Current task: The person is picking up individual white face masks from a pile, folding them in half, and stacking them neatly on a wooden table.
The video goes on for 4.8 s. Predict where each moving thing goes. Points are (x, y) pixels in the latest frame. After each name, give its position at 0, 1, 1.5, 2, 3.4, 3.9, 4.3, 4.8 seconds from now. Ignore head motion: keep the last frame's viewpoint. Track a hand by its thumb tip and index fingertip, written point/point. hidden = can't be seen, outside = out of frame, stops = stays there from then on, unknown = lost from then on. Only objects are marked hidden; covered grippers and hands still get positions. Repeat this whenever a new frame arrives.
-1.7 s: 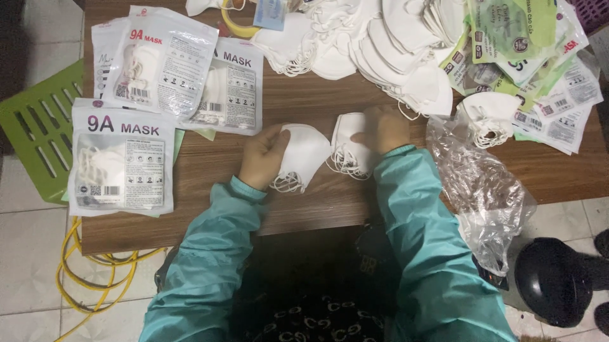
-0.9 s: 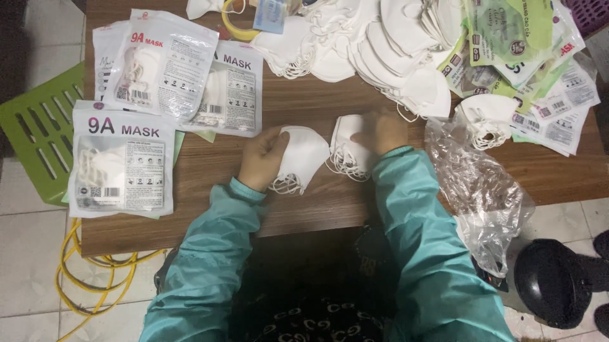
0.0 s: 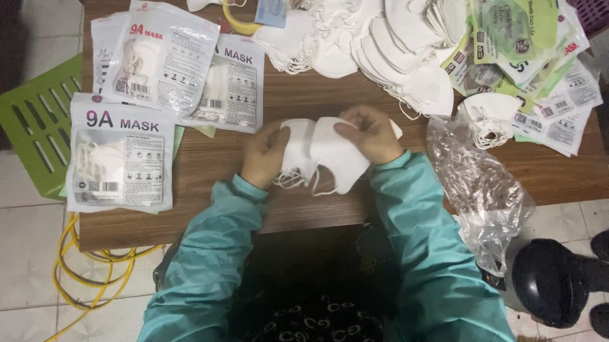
white face mask: (338, 152) (309, 154) (309, 153) hidden hidden hidden hidden hidden
white face mask: hidden (357, 136) (356, 136) (360, 133) (301, 149) (294, 144) hidden hidden
white face mask: hidden hidden hidden hidden (352, 139) (338, 134) (316, 160) (312, 157)
left hand: (289, 126)/(292, 120) (289, 128)/(291, 123) (285, 129)/(289, 124) (275, 122)/(276, 116) (284, 128)/(285, 118) (279, 125)/(278, 116) (297, 130)/(302, 124) (297, 135)/(293, 126)
right hand: (334, 126)/(339, 119) (355, 135)/(368, 115) (360, 131)/(366, 119) (362, 109)/(367, 100) (357, 136)/(362, 117) (345, 126)/(345, 117) (309, 142)/(315, 137) (315, 146)/(322, 137)

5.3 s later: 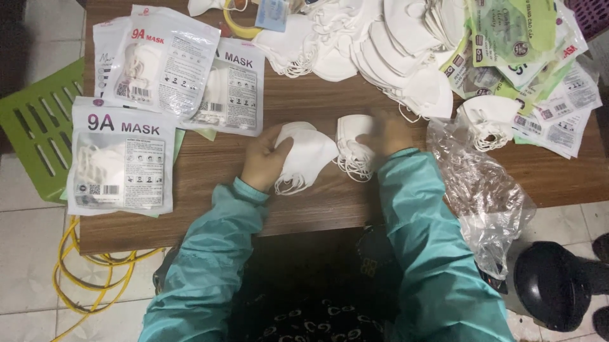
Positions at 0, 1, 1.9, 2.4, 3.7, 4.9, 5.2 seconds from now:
white face mask: (361, 137) (325, 159) (313, 158) (316, 161) (300, 151) hidden hidden
white face mask: hidden (377, 134) (377, 134) (377, 134) (355, 134) (297, 147) hidden
white face mask: hidden hidden hidden hidden hidden (325, 156) (321, 171)
left hand: (291, 135)/(290, 124) (292, 134)/(293, 123) (303, 141)/(299, 128) (300, 150)/(310, 136) (291, 136)/(293, 132) (288, 133)/(293, 133) (305, 145)/(309, 145)
right hand: (356, 138)/(372, 113) (321, 137)/(329, 131) (307, 138)/(325, 116) (315, 149)/(322, 143) (365, 116)/(370, 109) (332, 134)/(330, 127) (313, 151)/(314, 142)

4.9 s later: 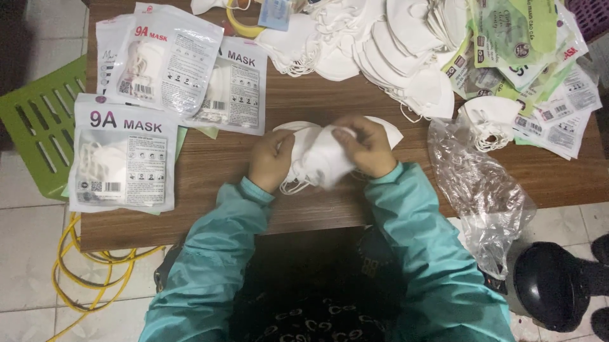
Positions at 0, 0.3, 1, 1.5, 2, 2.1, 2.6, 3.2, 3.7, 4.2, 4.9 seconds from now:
stack of white face masks: (297, 152) (309, 165) (310, 164) (310, 164) (314, 165) (317, 167) (308, 162) (305, 164) (305, 165) (310, 164) (310, 162)
white face mask: (327, 156) (323, 171) (323, 168) (324, 168) (325, 166) (328, 167) (314, 156) hidden hidden hidden hidden
white face mask: (379, 132) (379, 132) (379, 132) (379, 132) (379, 132) (379, 132) (363, 139) (328, 157) stops
white face mask: hidden hidden hidden hidden hidden hidden hidden (380, 133) (380, 133) (380, 133) (363, 139)
left hand: (291, 132)/(295, 132) (308, 144)/(311, 144) (308, 141)/(313, 143) (309, 142)/(316, 143) (310, 145)/(311, 145) (310, 145)/(312, 147) (296, 133)/(292, 134) (301, 134)/(305, 133) (310, 137)/(312, 134) (304, 138)/(306, 134) (299, 132)/(301, 127)
right hand: (334, 133)/(332, 127) (316, 150)/(317, 142) (317, 144)/(319, 136) (315, 142)/(317, 135) (357, 124)/(360, 110) (360, 133)/(372, 111) (371, 117)/(374, 112) (329, 137)/(332, 133) (328, 137)/(329, 132) (341, 127)/(343, 120) (364, 123)/(368, 117)

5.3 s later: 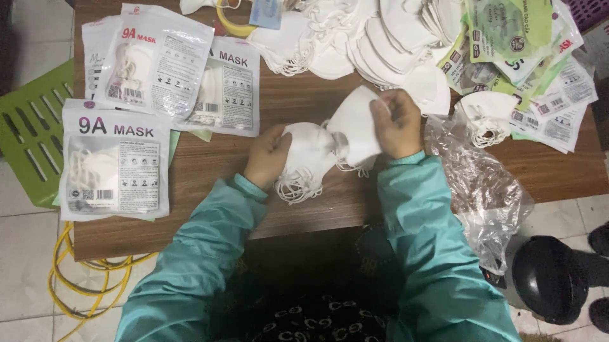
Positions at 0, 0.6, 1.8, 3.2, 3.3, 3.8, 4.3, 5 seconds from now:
white face mask: (357, 126) (323, 161) (308, 156) hidden hidden hidden hidden hidden
white face mask: hidden (369, 131) (355, 135) (313, 157) (313, 157) (312, 158) (312, 158) (302, 154)
white face mask: hidden hidden hidden (353, 135) (353, 135) (353, 136) (352, 136) (343, 150)
left hand: (289, 131)/(294, 124) (302, 138)/(309, 134) (288, 135)/(292, 129) (294, 137)/(297, 132) stops
right hand: (371, 104)/(374, 99) (319, 138)/(320, 132) (356, 116)/(357, 113) (348, 123)/(349, 109) (353, 133)/(357, 109) (354, 136)/(360, 115) (355, 134)/(357, 123) (345, 126)/(341, 124)

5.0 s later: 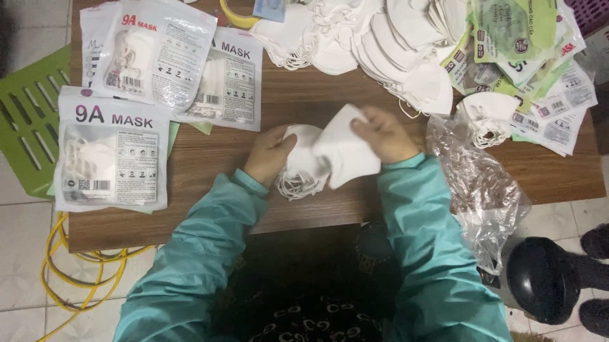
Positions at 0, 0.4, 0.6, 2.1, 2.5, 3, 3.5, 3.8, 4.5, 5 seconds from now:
white face mask: (346, 147) (324, 165) (324, 165) (317, 162) (317, 162) (318, 163) (315, 162) (308, 161) hidden hidden
white face mask: hidden (368, 130) (368, 130) (355, 133) (354, 134) (354, 134) (359, 126) (344, 149) (324, 166) (319, 162)
left hand: (298, 132)/(299, 127) (303, 137)/(312, 133) (302, 137)/(313, 135) (298, 139)/(302, 134) (300, 139)/(303, 133) (300, 140)/(303, 135) (297, 139)/(302, 134) (297, 138)/(301, 133) (299, 135)/(308, 138) (298, 139)/(300, 132)
right hand: (349, 123)/(345, 121) (313, 142)/(316, 145) (314, 143)/(317, 147) (350, 138)/(363, 112) (350, 137)/(361, 124) (350, 136)/(359, 121) (361, 114)/(366, 102) (342, 122)/(337, 114) (312, 144)/(319, 145) (351, 124)/(355, 113)

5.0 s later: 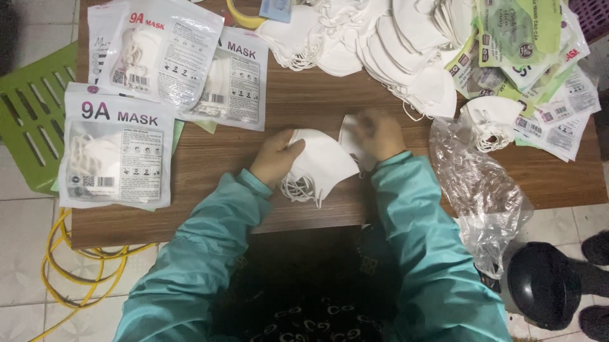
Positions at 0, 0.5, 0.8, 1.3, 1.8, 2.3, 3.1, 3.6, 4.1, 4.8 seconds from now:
white face mask: (359, 137) (360, 138) (359, 139) (365, 125) (337, 151) (323, 161) (313, 161) (307, 145) hidden hidden
white face mask: hidden hidden hidden hidden hidden (374, 133) (358, 140) (358, 122) (322, 154) (284, 106)
left hand: (303, 140)/(305, 134) (303, 140)/(304, 133) (298, 139)/(295, 110) (295, 141)/(310, 138) (314, 130)/(315, 132) (310, 137)/(309, 139) (294, 139)/(295, 135) (290, 123)/(296, 120) (303, 131)/(308, 127) (263, 118)/(269, 98)
right hand: (355, 126)/(359, 115) (362, 139)/(371, 113) (365, 137)/(371, 118) (378, 107)/(381, 100) (343, 125)/(345, 114) (323, 140)/(327, 131) (364, 137)/(372, 125) (362, 113)/(370, 106) (325, 138)/(329, 137) (283, 180)/(279, 162)

